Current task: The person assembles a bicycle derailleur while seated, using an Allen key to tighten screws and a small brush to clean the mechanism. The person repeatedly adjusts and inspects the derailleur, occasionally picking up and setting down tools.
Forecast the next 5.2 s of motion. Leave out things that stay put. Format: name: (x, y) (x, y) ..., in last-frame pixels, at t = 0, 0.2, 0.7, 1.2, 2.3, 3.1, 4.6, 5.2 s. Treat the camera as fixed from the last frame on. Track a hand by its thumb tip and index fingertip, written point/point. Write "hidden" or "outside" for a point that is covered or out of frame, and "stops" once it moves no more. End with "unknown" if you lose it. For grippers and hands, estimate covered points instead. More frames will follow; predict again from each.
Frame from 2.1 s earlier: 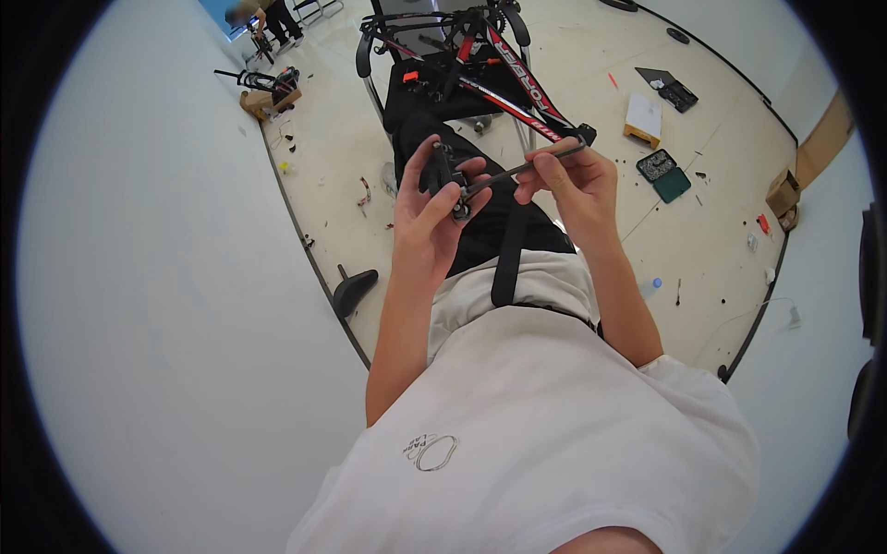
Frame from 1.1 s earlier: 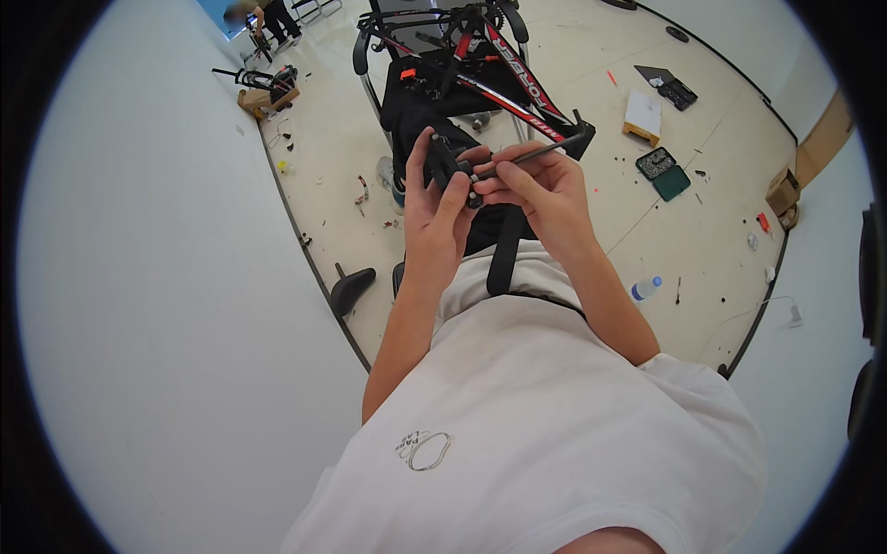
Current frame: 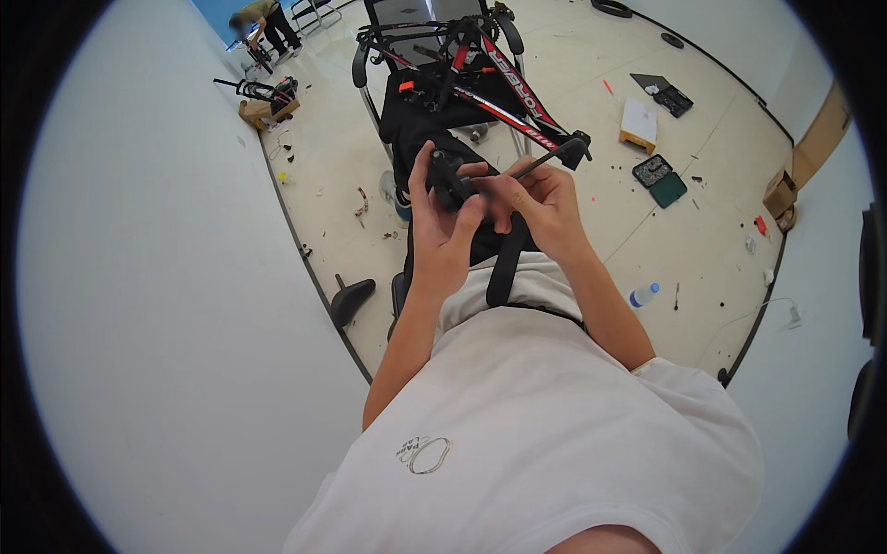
small black bicycle mechanism (derailleur or caliper): (452, 183) (451, 187) (441, 188) (443, 186) (426, 203) (445, 202) (489, 226) (447, 211)
long dark L-shaped Allen key: (534, 165) (528, 165) (528, 174) (527, 174) (491, 189) (511, 179) (534, 191) (520, 167)
left hand: (476, 199)/(430, 145) (485, 208)/(429, 148) (465, 199)/(425, 145) (481, 208)/(432, 146) (421, 185)/(426, 166) (440, 179)/(442, 162) (502, 211)/(485, 196) (482, 208)/(447, 183)
right hand: (500, 179)/(491, 186) (499, 179)/(493, 189) (488, 198)/(484, 199) (488, 198)/(484, 202) (512, 184)/(515, 179) (550, 139)/(530, 128) (572, 126)/(558, 132) (487, 195)/(490, 204)

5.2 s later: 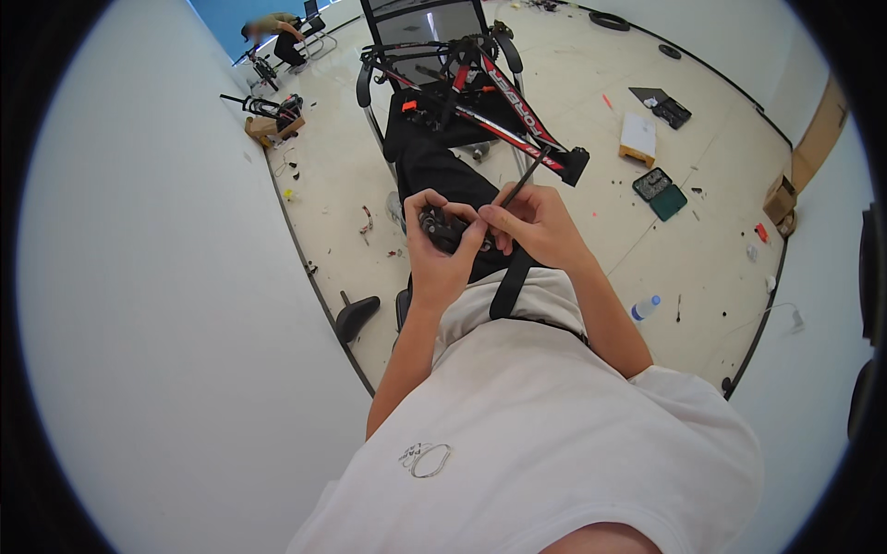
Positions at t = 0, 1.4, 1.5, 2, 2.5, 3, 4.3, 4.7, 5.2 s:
small black bicycle mechanism (derailleur or caliper): (449, 230) (462, 236) (461, 238) (469, 236) (472, 240) (474, 244) (467, 239) (463, 235) (459, 232)
long dark L-shaped Allen key: (518, 187) (530, 197) (528, 195) (535, 200) (526, 201) (528, 204) (539, 206) (543, 200) (532, 199)
left hand: (482, 227)/(449, 203) (504, 241)/(466, 205) (502, 242)/(462, 205) (509, 243)/(463, 199) (504, 242)/(466, 202) (505, 247)/(471, 209) (507, 253)/(472, 204) (503, 249)/(469, 201) (504, 244)/(466, 202)
right hand: (487, 215)/(490, 223) (503, 226)/(502, 230) (500, 223)/(501, 228) (513, 227)/(512, 230) (504, 227)/(509, 232) (503, 219)/(513, 228) (516, 239)/(513, 234) (519, 234)/(516, 228) (510, 231)/(507, 228)

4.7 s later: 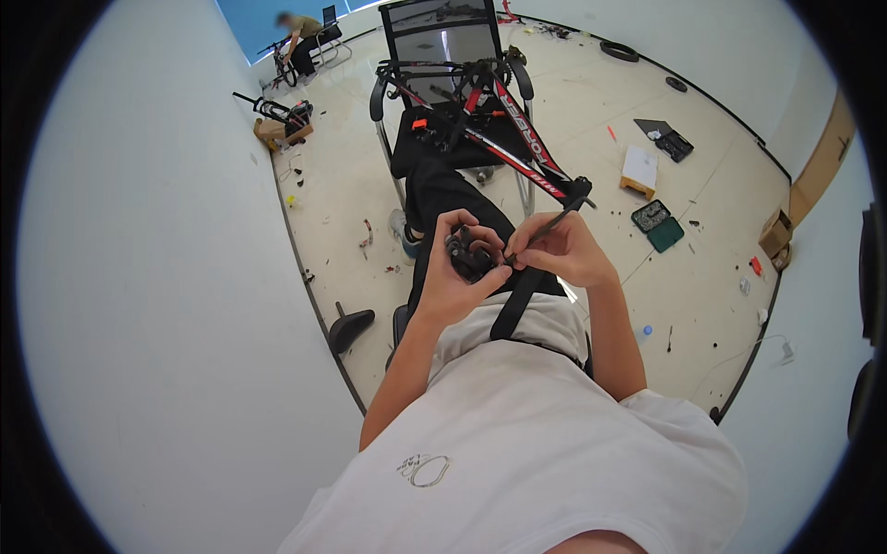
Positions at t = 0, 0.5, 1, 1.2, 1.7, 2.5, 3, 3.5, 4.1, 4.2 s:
small black bicycle mechanism (derailleur or caliper): (468, 256) (466, 253) (467, 255) (472, 258) (472, 255) (469, 231) (474, 233) stops
long dark L-shaped Allen key: (547, 227) (537, 226) (534, 226) (537, 223) (542, 226) (530, 217) stops
left hand: (506, 272)/(477, 224) (508, 268)/(474, 224) (505, 264)/(475, 225) (502, 264)/(475, 227) (508, 271)/(479, 224) (479, 247)/(447, 188) (489, 259)/(453, 186) stops
right hand: (523, 258)/(520, 253) (515, 255)/(511, 252) (509, 251)/(509, 250) (509, 245)/(514, 247) (517, 254)/(516, 251) (512, 223)/(506, 228) (512, 224)/(515, 241) (515, 231)/(514, 241) stops

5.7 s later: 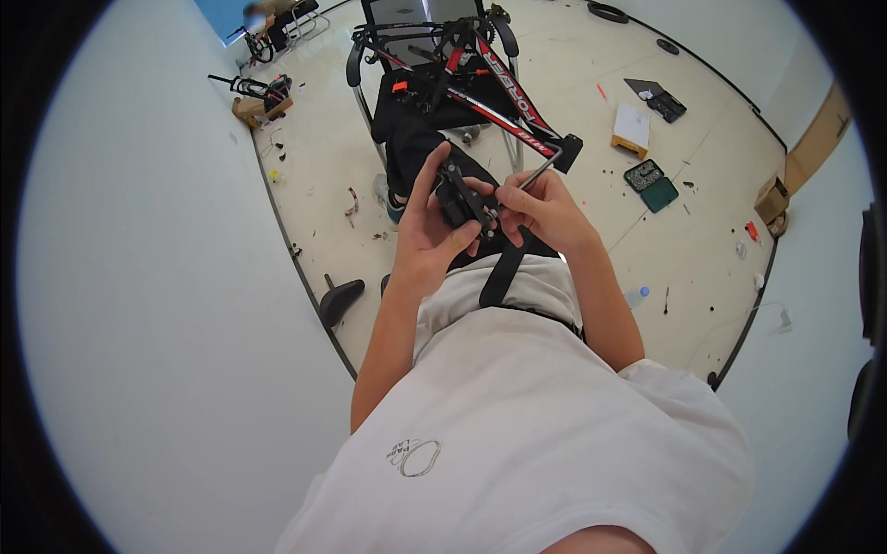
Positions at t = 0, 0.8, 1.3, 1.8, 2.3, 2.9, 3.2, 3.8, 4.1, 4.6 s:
small black bicycle mechanism (derailleur or caliper): (464, 198) (463, 198) (452, 198) (467, 205) (468, 212) (471, 215) (468, 214) (469, 210) (471, 219) (468, 219)
long dark L-shaped Allen key: (529, 180) (534, 184) (531, 185) (527, 189) (519, 177) (521, 186) (521, 184) (521, 175) (511, 170) (510, 171)
left hand: (480, 225)/(442, 144) (478, 224)/(438, 145) (477, 212)/(440, 153) (466, 206)/(467, 169) (464, 203)/(477, 183) (471, 202)/(483, 183) (468, 202)/(483, 185) (463, 199)/(478, 182) (462, 198)/(480, 189) (458, 199)/(474, 191)
right hand: (503, 190)/(504, 206) (502, 193)/(514, 209) (490, 202)/(492, 203) (479, 206)/(496, 213) (488, 200)/(486, 199) (485, 203)/(494, 205) (502, 192)/(495, 187) (500, 183)/(495, 179) (499, 183)/(487, 175) (492, 185)/(481, 176)

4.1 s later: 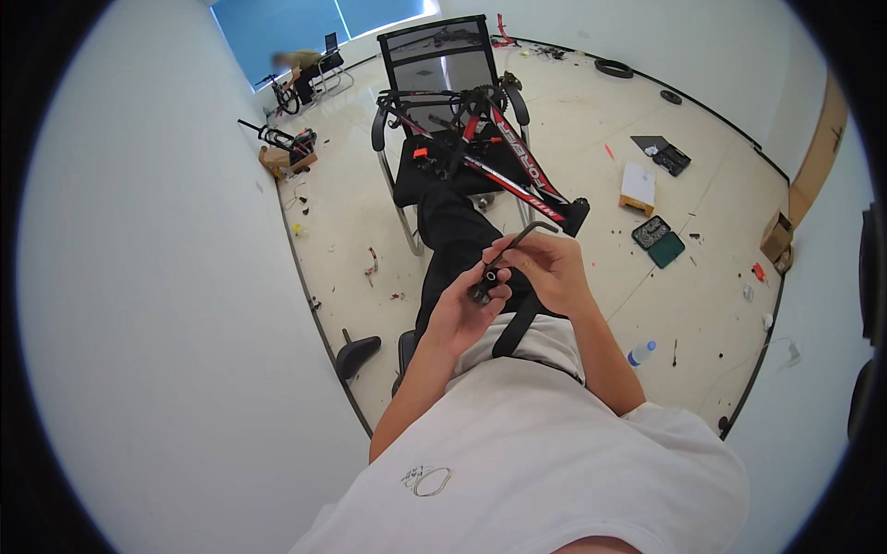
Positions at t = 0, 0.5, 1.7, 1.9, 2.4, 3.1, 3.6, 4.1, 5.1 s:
small black bicycle mechanism (derailleur or caliper): (484, 283) (481, 283) (472, 260) (473, 259) (474, 260) (472, 260) (469, 258) (466, 257) (442, 262)
long dark L-shaped Allen key: (518, 240) (518, 241) (529, 233) (529, 238) (530, 236) (529, 238) (530, 235) (527, 235) (511, 280)
left hand: (476, 264)/(492, 256) (473, 265)/(487, 258) (473, 269)/(462, 225) (471, 267)/(459, 226) (471, 266)/(461, 226) (466, 265)/(465, 227) (465, 266)/(461, 226) (475, 274)/(451, 219) (459, 276)/(427, 231)
right hand: (508, 251)/(497, 244) (502, 253)/(492, 245) (521, 234)/(517, 235) (522, 230)/(514, 230) (517, 238)/(510, 237) (516, 238)/(509, 234) (511, 243)/(508, 240) (512, 243)/(509, 240) (507, 244)/(519, 276)

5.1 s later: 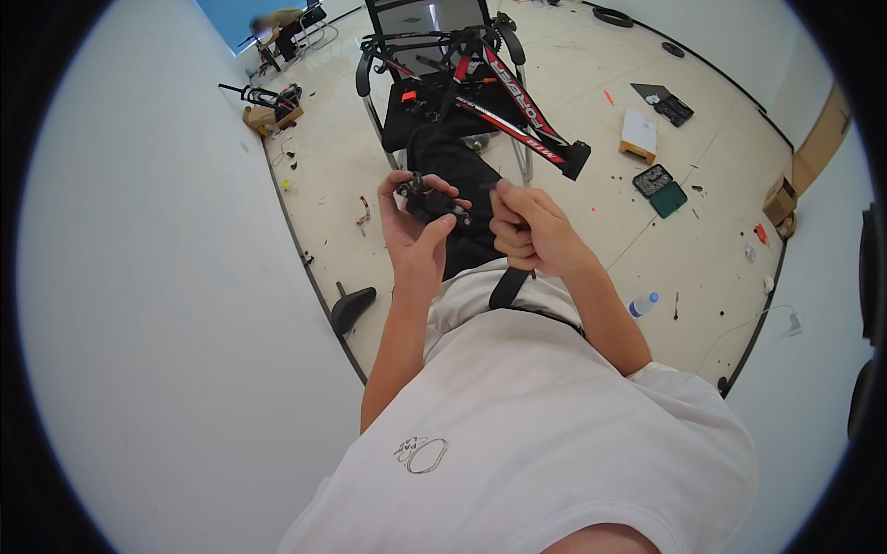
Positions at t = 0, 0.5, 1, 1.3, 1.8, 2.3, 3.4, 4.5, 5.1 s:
small black bicycle mechanism (derailleur or caliper): (432, 204) (433, 230) (430, 217) (445, 215) (461, 216) (482, 220) (461, 207) (458, 190) (472, 184)
long dark L-shaped Allen key: (510, 222) (507, 243) (504, 247) (512, 244) (537, 195) (534, 198) (529, 183) (526, 177) (539, 175)
left hand: (451, 218)/(415, 169) (459, 233)/(431, 218) (453, 227)/(425, 198) (470, 233)/(443, 176) (477, 241)/(463, 181) (496, 247)/(486, 180) (481, 232)/(456, 163) (474, 213)/(442, 165) (473, 213)/(457, 164)
right hand: (505, 182)/(519, 218) (487, 199)/(521, 233) (478, 213)/(509, 243) (486, 217)/(519, 246) (569, 141)/(551, 159) (573, 148)/(559, 153) (554, 152)/(525, 181) (511, 175)/(498, 186) (516, 186)/(515, 178)

